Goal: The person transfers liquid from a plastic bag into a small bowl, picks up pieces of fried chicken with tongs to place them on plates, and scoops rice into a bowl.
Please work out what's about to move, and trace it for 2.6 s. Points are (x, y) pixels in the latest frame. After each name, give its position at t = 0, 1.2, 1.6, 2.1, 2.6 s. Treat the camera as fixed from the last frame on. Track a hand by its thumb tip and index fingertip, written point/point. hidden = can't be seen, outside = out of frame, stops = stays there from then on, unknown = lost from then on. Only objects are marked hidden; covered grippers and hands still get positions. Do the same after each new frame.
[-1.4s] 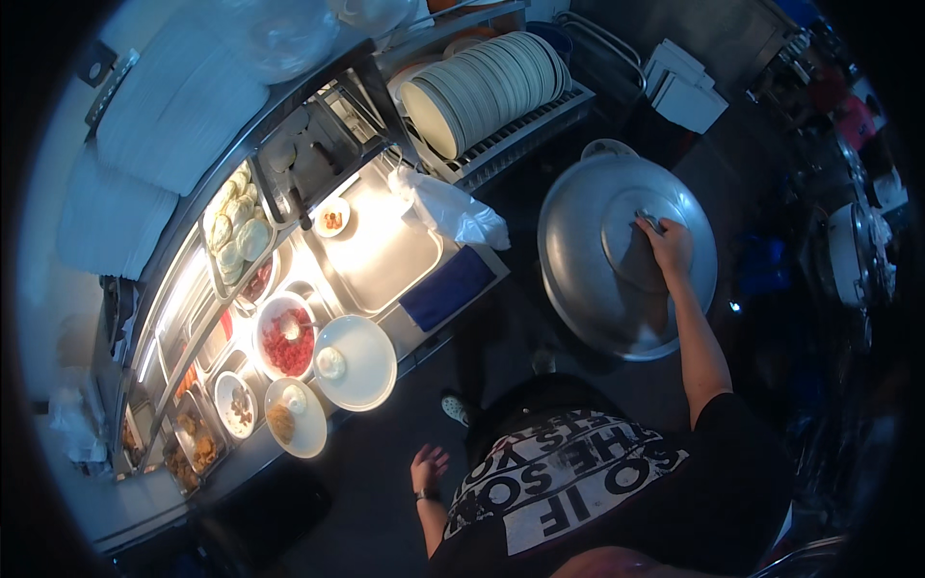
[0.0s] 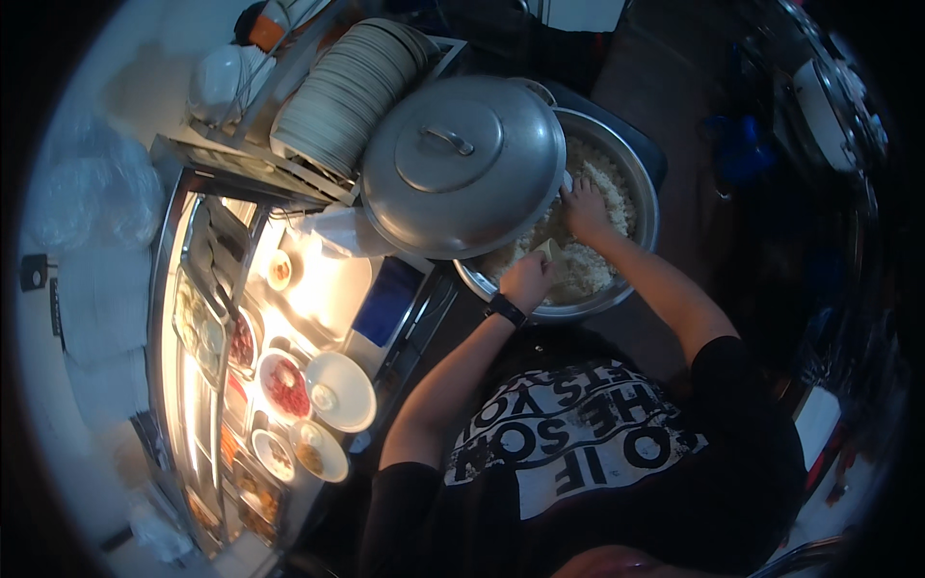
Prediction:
white plastic rice paddle: (567, 182) (563, 198) (572, 239) (582, 234) (574, 250)
left hand: (556, 264)/(544, 270) (558, 237)/(556, 242) (545, 230)/(547, 240) (532, 252)/(541, 257) (552, 249)/(555, 256)
right hand: (572, 201)/(567, 178) (580, 210)/(577, 204) (583, 256)/(573, 231) (604, 254)/(586, 231) (589, 261)/(576, 243)

